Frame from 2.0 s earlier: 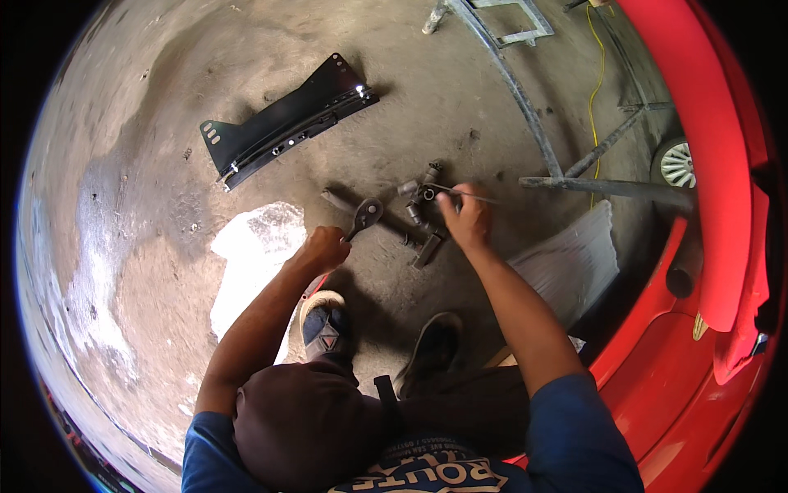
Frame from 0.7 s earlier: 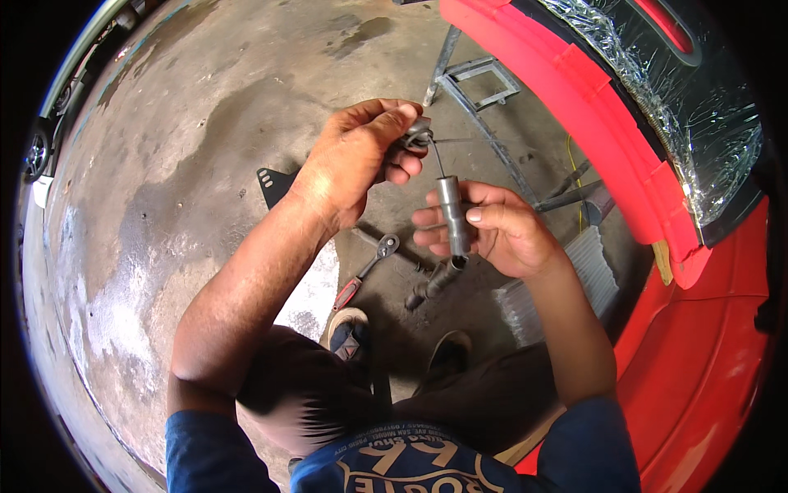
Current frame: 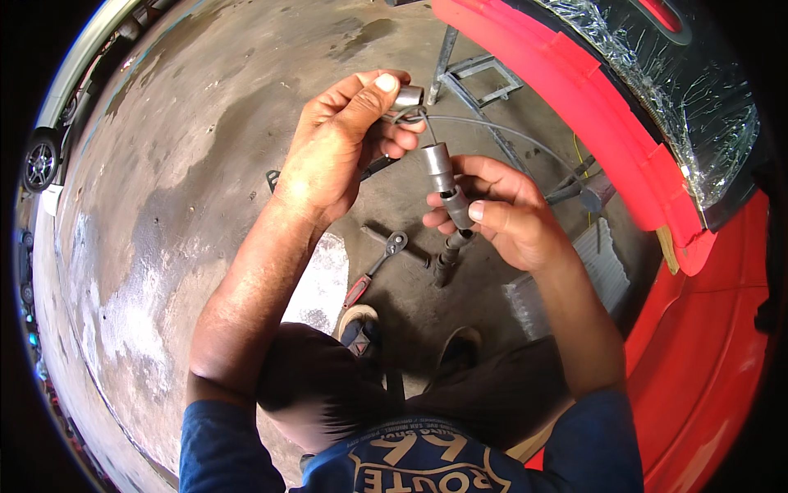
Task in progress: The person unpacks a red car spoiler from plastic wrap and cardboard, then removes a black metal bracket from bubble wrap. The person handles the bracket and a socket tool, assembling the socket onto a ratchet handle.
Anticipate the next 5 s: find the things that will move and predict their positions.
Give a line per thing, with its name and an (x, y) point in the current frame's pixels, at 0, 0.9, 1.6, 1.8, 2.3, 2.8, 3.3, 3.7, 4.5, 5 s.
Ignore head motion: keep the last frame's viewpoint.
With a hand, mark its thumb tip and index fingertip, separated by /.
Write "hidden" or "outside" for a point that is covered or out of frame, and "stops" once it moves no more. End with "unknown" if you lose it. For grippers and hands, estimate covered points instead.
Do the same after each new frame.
wire strung with metal sockets: (453, 203) (440, 205) (443, 196) (445, 190) (453, 174) (457, 180) (457, 180) (456, 185) (457, 191) (459, 191)
left hand: (387, 77)/(408, 85) (323, 68)/(349, 70) (333, 67)/(357, 70) (336, 67)/(359, 70) (330, 70)/(354, 73) unknown
right hand: (474, 205)/(440, 173) (471, 208)/(433, 197) (466, 185)/(416, 222) (467, 193)/(422, 200) (454, 201)/(456, 174) (459, 208)/(465, 172) (459, 206)/(462, 170) (456, 211)/(461, 177) (475, 188)/(455, 181) (481, 187)/(455, 182)

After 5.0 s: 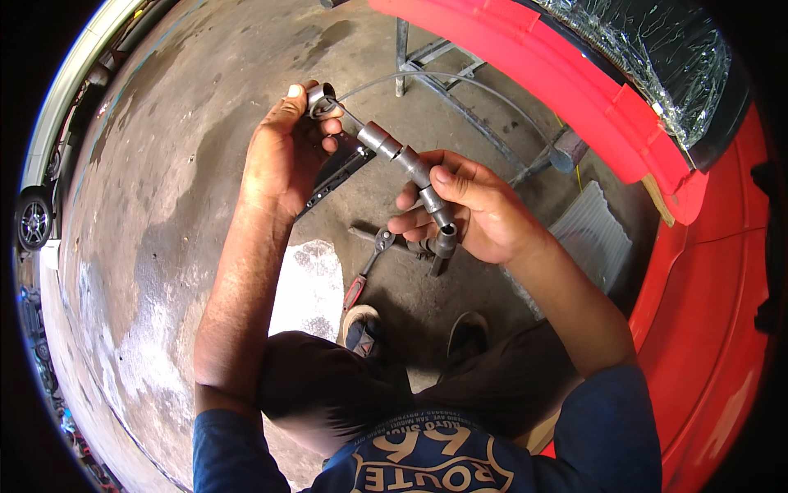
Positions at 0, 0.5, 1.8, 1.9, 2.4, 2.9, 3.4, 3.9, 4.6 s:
wire strung with metal sockets: (420, 176) (445, 163) (474, 188) (473, 184) (473, 181) (471, 183) (467, 182) stops
left hand: (295, 89)/(321, 89) (367, 159)/(393, 147) (429, 204)/(463, 198) (426, 197)/(457, 199) (436, 211)/(474, 210) (444, 224)/(475, 215) (443, 224)/(474, 215) (445, 223)/(473, 211) (439, 216)/(468, 212)
right hand: (438, 168)/(413, 168) (463, 147)/(435, 156) (513, 105)/(493, 99) (514, 105)/(494, 94) (520, 105)/(515, 96) (516, 105)/(512, 96) (511, 105)/(501, 93) (514, 108)/(509, 97) (508, 110)/(504, 101)

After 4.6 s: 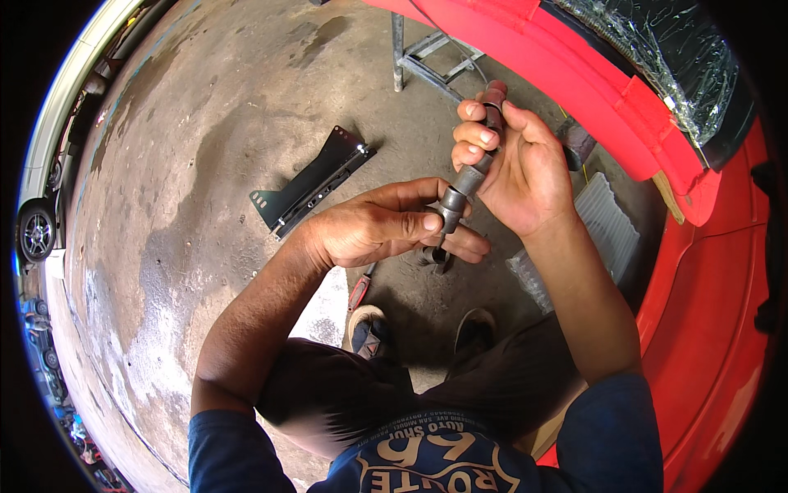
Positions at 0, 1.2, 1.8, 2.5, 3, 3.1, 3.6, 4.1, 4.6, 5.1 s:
wire strung with metal sockets: (465, 184) (445, 193) (449, 170) (430, 165) (428, 158) (425, 167) (431, 189) (433, 191) (443, 184) (439, 191)
left hand: (440, 220)/(471, 213) (405, 141)/(417, 130) (377, 157)/(396, 140) (427, 177)/(421, 192) (420, 174)/(406, 182) (411, 169)/(391, 171) (406, 161)/(396, 186) (338, 101)/(374, 127) (422, 161)/(414, 165) (364, 110)/(369, 147)
right hand: (510, 105)/(505, 95) (454, 150)/(425, 186) (457, 141)/(439, 146) (433, 167)/(424, 152) (427, 161)/(420, 165) (423, 168)/(421, 172) (425, 188)/(420, 169) (438, 187)/(428, 179) (437, 163)/(430, 152) (430, 177)/(416, 162)

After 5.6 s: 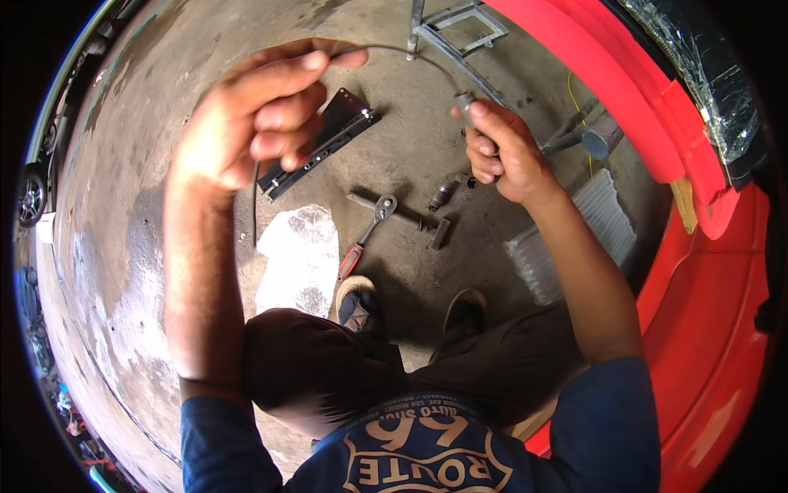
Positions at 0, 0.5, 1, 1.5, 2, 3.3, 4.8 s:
wire strung with metal sockets: (463, 142) (463, 168) (470, 175) (439, 206) (436, 186) (428, 193) (456, 180)
handful of loose metal sockets: hidden hidden hidden hidden (513, 149) (462, 146) (511, 143)
single steel socket: hidden hidden hidden hidden (407, 137) (388, 103) (433, 71)
left hand: (328, 55)/(361, 70) (410, 161)/(409, 151) (467, 180)/(461, 167) (468, 188)/(466, 186) (448, 173)/(445, 163) (422, 115)/(424, 100) (439, 83)/(451, 93)
right hand: (476, 105)/(453, 116) (510, 46)/(456, 54) (409, 144)/(360, 185) (482, 89)/(456, 93) (528, 109)/(515, 120) (469, 111)/(441, 123) (518, 110)/(500, 118)

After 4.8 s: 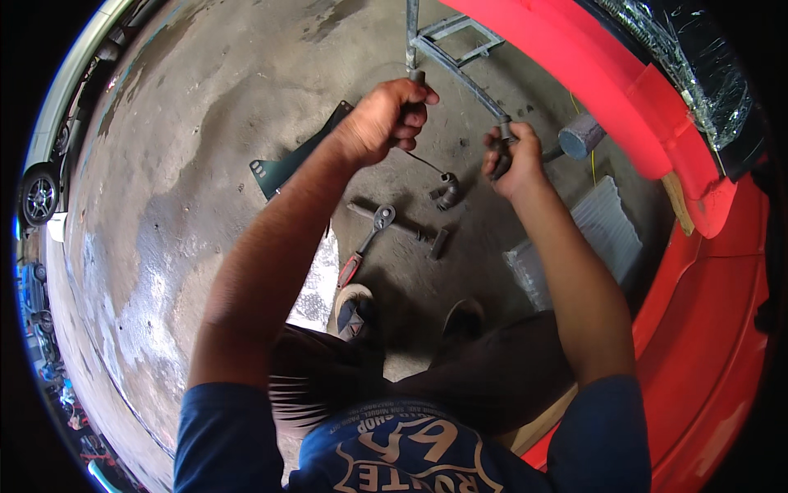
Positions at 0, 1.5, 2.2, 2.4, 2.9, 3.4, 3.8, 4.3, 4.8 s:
wire strung with metal sockets: (446, 189) (423, 210) (423, 210) (423, 210) (423, 210) (423, 210) (423, 210) (423, 210) (416, 206)
black metal bracket: (302, 158) (318, 151) stops
handful of loose metal sockets: (502, 150) (460, 73) (433, 153) (436, 203) (492, 190) (508, 208) (511, 204) (529, 198) (548, 201)
single steel socket: (416, 81) hidden hidden hidden hidden hidden (420, 169) hidden hidden
left hand: (422, 94)/(435, 102) (326, 168)/(319, 160) (323, 167)/(318, 162) (356, 166)/(346, 166) (422, 227)/(419, 222) (413, 218)/(411, 216) (449, 159)/(464, 159) (491, 147)/(500, 142) (490, 226)/(482, 222)
right hand: (509, 117)/(491, 126) (445, 68)/(460, 69) (430, 125)/(431, 133) (427, 174)/(428, 185) (488, 152)/(477, 169) (508, 168)/(493, 185) (503, 169)/(487, 175) (530, 151)/(509, 170) (552, 160)/(532, 174)

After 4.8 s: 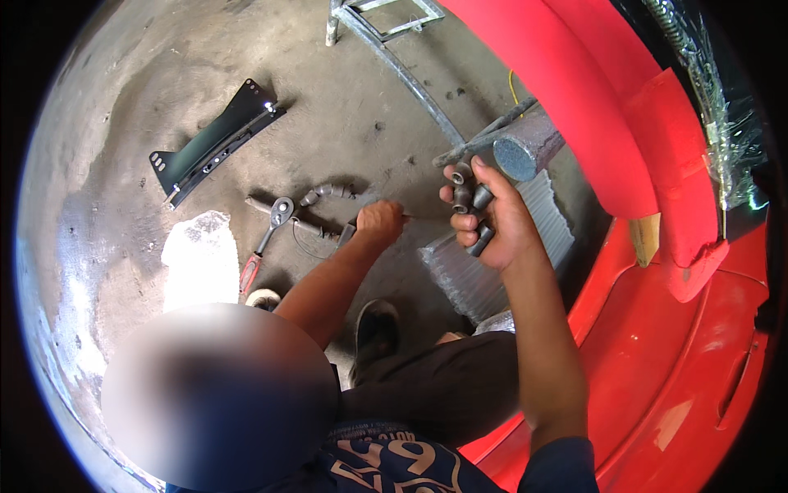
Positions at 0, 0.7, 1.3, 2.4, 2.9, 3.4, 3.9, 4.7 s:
wire strung with metal sockets: (323, 197) (311, 205) (325, 214) (315, 218) (323, 248) (313, 244) (315, 241) (298, 243)
handful of loose metal sockets: (472, 206) (438, 168) (427, 167) (433, 165) (421, 155) (430, 159) (412, 178) (380, 195)
single steel socket: hidden hidden hidden (246, 295) hidden hidden hidden (310, 205)
left hand: (405, 219)/(396, 214) (345, 136)/(306, 161) (321, 292)/(262, 312) (310, 259)/(254, 308) (347, 233)/(332, 252) (349, 231)/(356, 219) (358, 215)/(368, 191) (340, 162)/(342, 143)
right hand: (481, 158)/(454, 173) (453, 125)/(427, 130) (447, 120)/(409, 123) (462, 118)/(423, 119) (452, 108)/(413, 99) (459, 117)/(419, 115) (435, 119)/(389, 128) (365, 150)/(352, 163)

